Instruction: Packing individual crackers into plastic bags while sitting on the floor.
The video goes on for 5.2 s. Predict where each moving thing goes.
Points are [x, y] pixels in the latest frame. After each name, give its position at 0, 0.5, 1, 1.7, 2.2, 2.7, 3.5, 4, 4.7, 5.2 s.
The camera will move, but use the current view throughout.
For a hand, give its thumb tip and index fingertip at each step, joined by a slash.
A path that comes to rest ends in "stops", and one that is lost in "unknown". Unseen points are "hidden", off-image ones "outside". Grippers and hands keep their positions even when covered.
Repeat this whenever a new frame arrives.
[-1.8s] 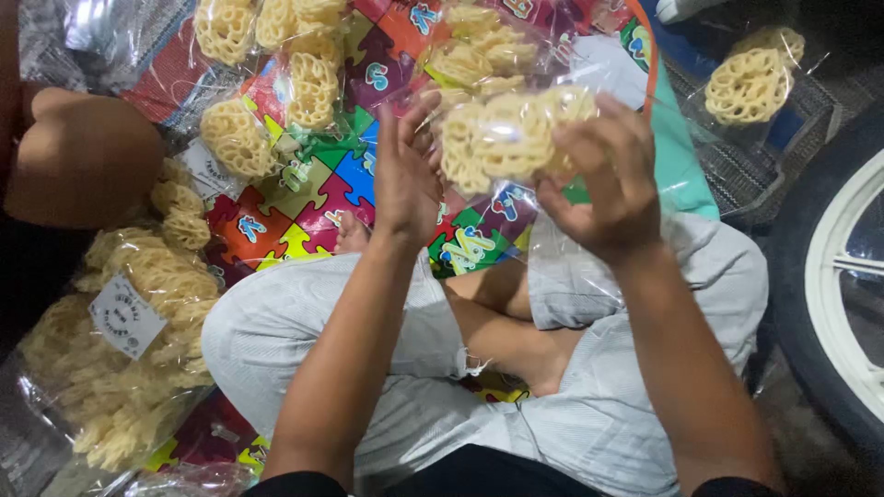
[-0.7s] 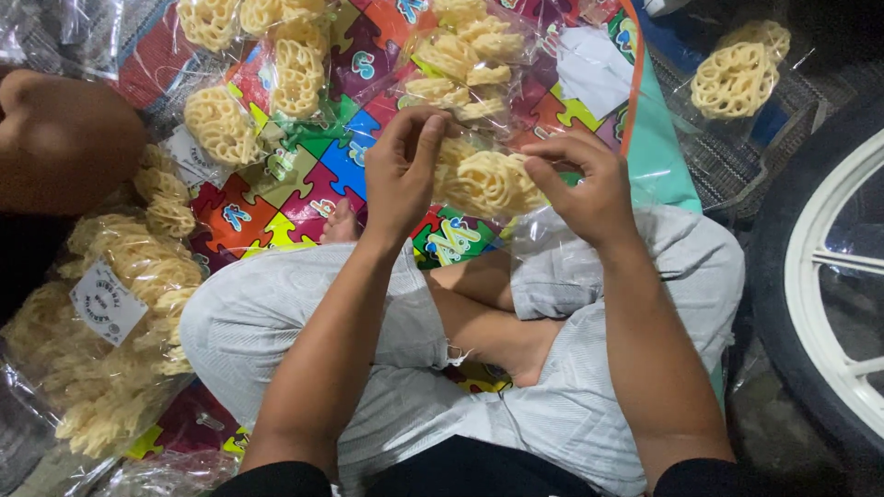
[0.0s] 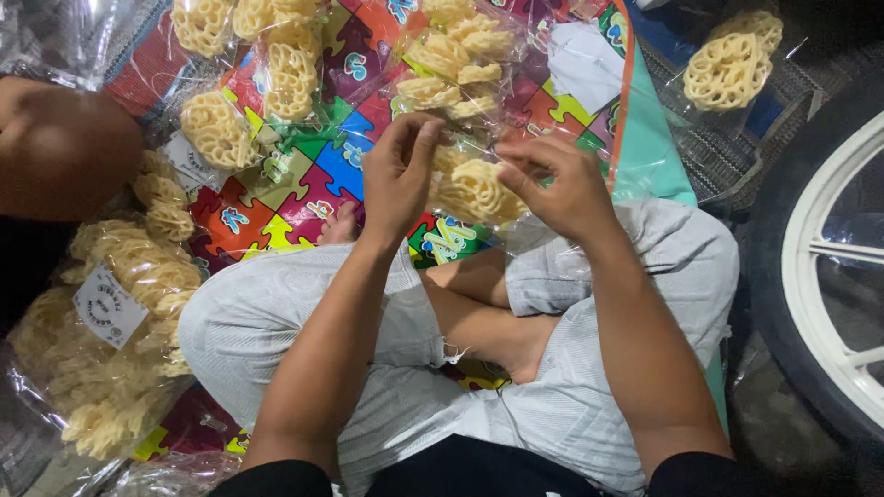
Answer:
small clear packet of crackers: [478, 184] [479, 145] [499, 127] [490, 144] [487, 137] [489, 147] [474, 164] [478, 165] [486, 140] [523, 115]
left hand: [430, 124]/[443, 124] [408, 114]/[423, 105] [442, 135]/[418, 69] [450, 132]/[444, 109] [446, 131]/[437, 105] [439, 123]/[449, 110] [443, 120]/[452, 122] [444, 121]/[456, 126] [443, 129]/[451, 123] [489, 193]/[445, 87]
right hand: [494, 168]/[498, 152] [573, 103]/[555, 102] [548, 129]/[589, 66] [540, 120]/[539, 113] [562, 116]/[552, 100] [555, 114]/[547, 117] [506, 146]/[504, 135] [510, 144]/[509, 146] [551, 110]/[541, 117] [575, 113]/[589, 72]

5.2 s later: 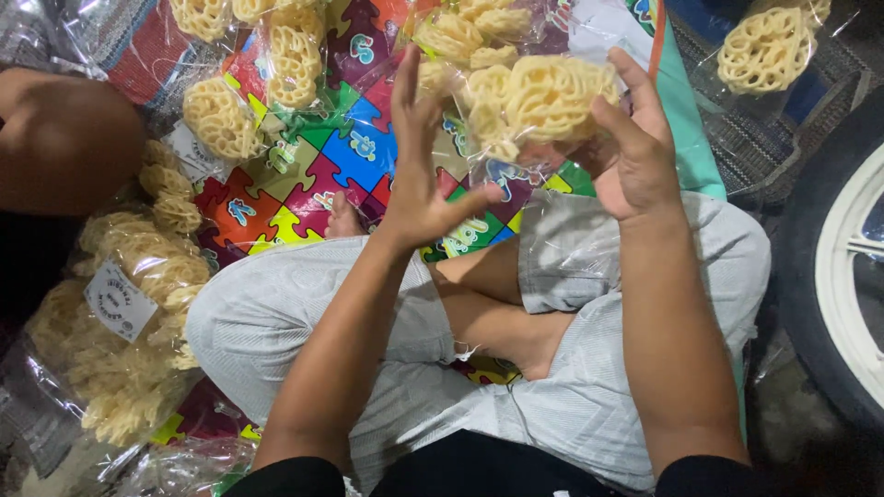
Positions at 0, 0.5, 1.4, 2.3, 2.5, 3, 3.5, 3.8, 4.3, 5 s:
small clear packet of crackers: [539, 102] [526, 114] [829, 110] [793, 233] [769, 301] [688, 276] [598, 202] [553, 169] [519, 146] [455, 138]
large clear bag of cracker packets: [481, 37] [481, 37] [481, 37] [538, 114] [546, 121] [533, 129] [507, 124] [484, 131] [457, 131] [452, 122]
left hand: [500, 193]/[453, 77] [463, 125]/[445, 89] [603, 254]/[605, 219] [548, 260]/[601, 221] [552, 253]/[591, 227] [559, 258]/[599, 221] [566, 251]/[615, 210] [574, 246]/[617, 209] [582, 250]/[623, 216] [587, 273]/[630, 237]
right hand: [595, 101]/[612, 53] [579, 107]/[590, 70] [874, 110]/outside [848, 240]/[881, 154] [805, 292]/[772, 228] [704, 245]/[664, 225] [625, 219]/[621, 171] [582, 210]/[581, 197] [538, 192]/[541, 163] [512, 197]/[488, 161]

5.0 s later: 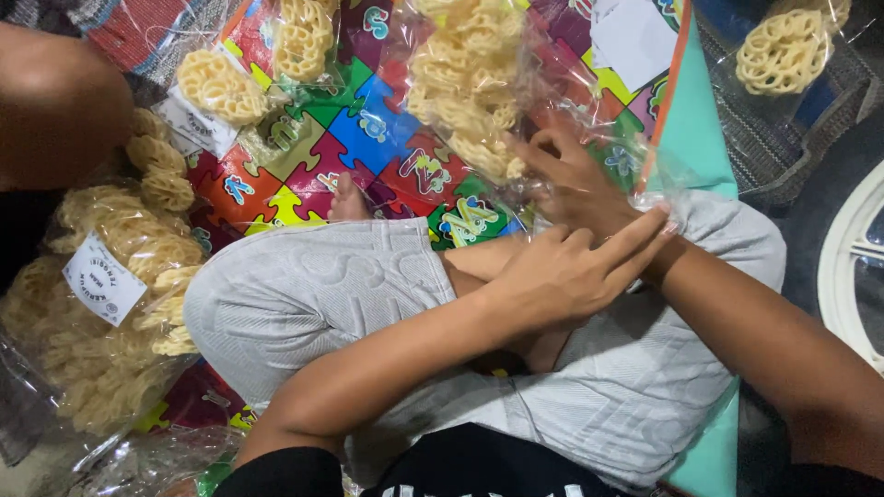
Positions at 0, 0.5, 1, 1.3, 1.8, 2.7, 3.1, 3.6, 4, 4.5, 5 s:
small clear packet of crackers: [472, 121] [466, 116] [439, 105] [435, 102] [431, 95] [427, 105] [431, 112] [428, 120] stops
large clear bag of cracker packets: [508, 94] [503, 88] [483, 93] [478, 95] [471, 86] [475, 84] [480, 86] [482, 80] stops
left hand: [614, 264]/[662, 228] [387, 51]/[369, 35] [384, 49]/[376, 42] [445, 97]/[385, 47] [404, 105]/[385, 52] [397, 147]/[383, 144] [390, 148]/[374, 137] [485, 204]/[449, 214] [545, 233]/[546, 244] [557, 266]/[554, 271] [528, 275]/[530, 263]
right hand: [527, 186]/[506, 147] [508, 157]/[503, 123] [511, 164]/[500, 146] [478, 108]/[482, 134] [479, 122]/[466, 78] [495, 99]/[462, 76] [474, 102]/[479, 56] [481, 84]/[483, 63] [481, 84]/[482, 68] [519, 43]/[527, 46] [496, 105]/[487, 77]

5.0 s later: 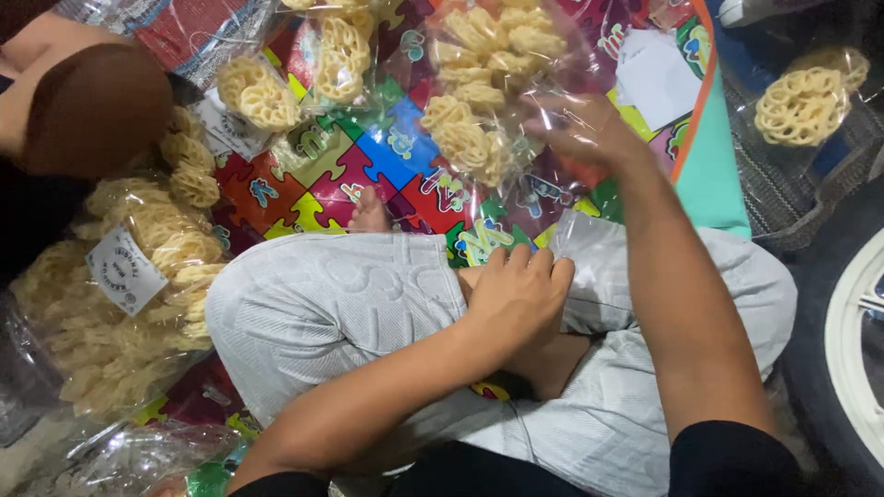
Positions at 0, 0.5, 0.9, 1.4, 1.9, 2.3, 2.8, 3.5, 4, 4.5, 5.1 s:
small clear packet of crackers: [466, 138] [466, 138] [466, 138] [448, 145] [435, 106] [434, 106] [444, 110] [447, 112] [470, 123] [470, 116] [510, 153]
large clear bag of cracker packets: [508, 99] [511, 106] [500, 108] [497, 119] [481, 114] [486, 113] [499, 112] [503, 109] [516, 113] [520, 112] [545, 131]
left hand: [547, 294]/[551, 283] [576, 301]/[578, 285] [564, 282]/[562, 252] [480, 196]/[456, 199] [490, 204]/[472, 195] [484, 204]/[467, 194] [446, 171]/[449, 176] [404, 121]/[406, 135] [435, 138]/[423, 146] [427, 137]/[410, 156] [494, 188]/[485, 176]
right hand: [529, 128]/[521, 100] [518, 104]/[518, 75] [513, 127]/[527, 113] [489, 190]/[497, 169] [464, 148]/[482, 149] [469, 139]/[499, 124] [480, 137]/[501, 145] [531, 111]/[541, 93] [559, 82]/[572, 69] [576, 69]/[579, 53] [571, 79]/[566, 53]

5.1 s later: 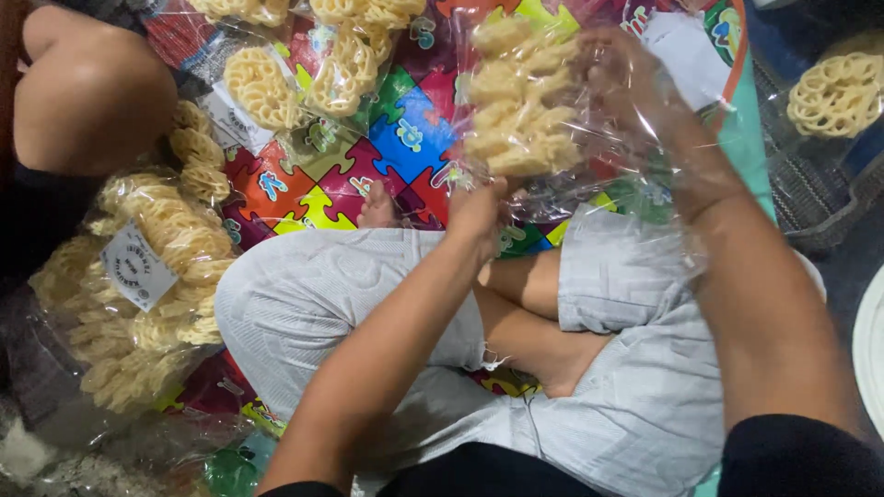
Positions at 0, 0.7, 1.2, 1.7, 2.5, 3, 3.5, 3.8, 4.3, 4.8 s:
small clear packet of crackers: [522, 149] [530, 184] [528, 192] [522, 203] [492, 214] [487, 220] [512, 214] [514, 218] [519, 219] [522, 214]
large clear bag of cracker packets: [559, 124] [562, 137] [556, 144] [547, 152] [531, 155] [525, 159] [535, 155] [535, 159] [534, 154] [544, 155]
left hand: [506, 183]/[497, 171] [557, 229]/[560, 228] [558, 241]/[555, 243] [556, 258]/[552, 252] [588, 190]/[602, 183] [609, 196]/[607, 194] [480, 129]/[434, 101] [496, 147]/[433, 115] [498, 149]/[464, 94] [505, 155]/[504, 109]
right hand: [588, 70]/[584, 41] [613, 52]/[587, 68] [582, 80]/[571, 62] [540, 95]/[539, 83] [551, 111]/[525, 81] [517, 121]/[517, 93] [513, 117]/[526, 94] [514, 117]/[513, 91] [516, 112]/[529, 90] [546, 143]/[549, 121]

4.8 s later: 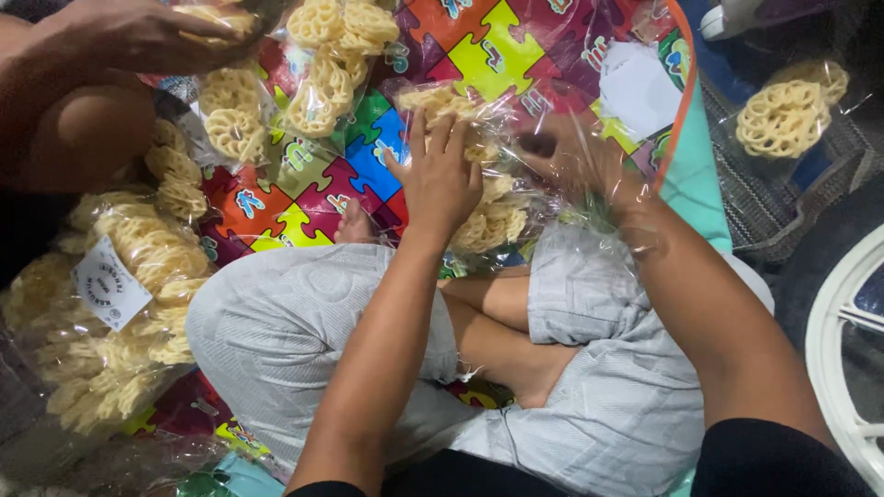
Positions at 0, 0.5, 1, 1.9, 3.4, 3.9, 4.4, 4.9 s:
small clear packet of crackers: [489, 225] [487, 225] [489, 227] [492, 202] [460, 196] [455, 186] stops
large clear bag of cracker packets: [508, 168] [496, 166] [499, 166] [511, 152] [499, 139] stops
left hand: [470, 169]/[467, 124] [471, 168]/[467, 123] [481, 172]/[471, 124] [455, 176]/[460, 144] [473, 210]/[477, 197] [468, 222]/[468, 228] [476, 227]/[475, 230] [482, 225]/[481, 225]
right hand: [510, 157]/[513, 136] [491, 165]/[501, 148] [477, 150]/[489, 130] [515, 135]/[522, 123] [481, 169]/[471, 124] [478, 140]/[480, 106] [486, 139]/[480, 104] [475, 131]/[489, 104]

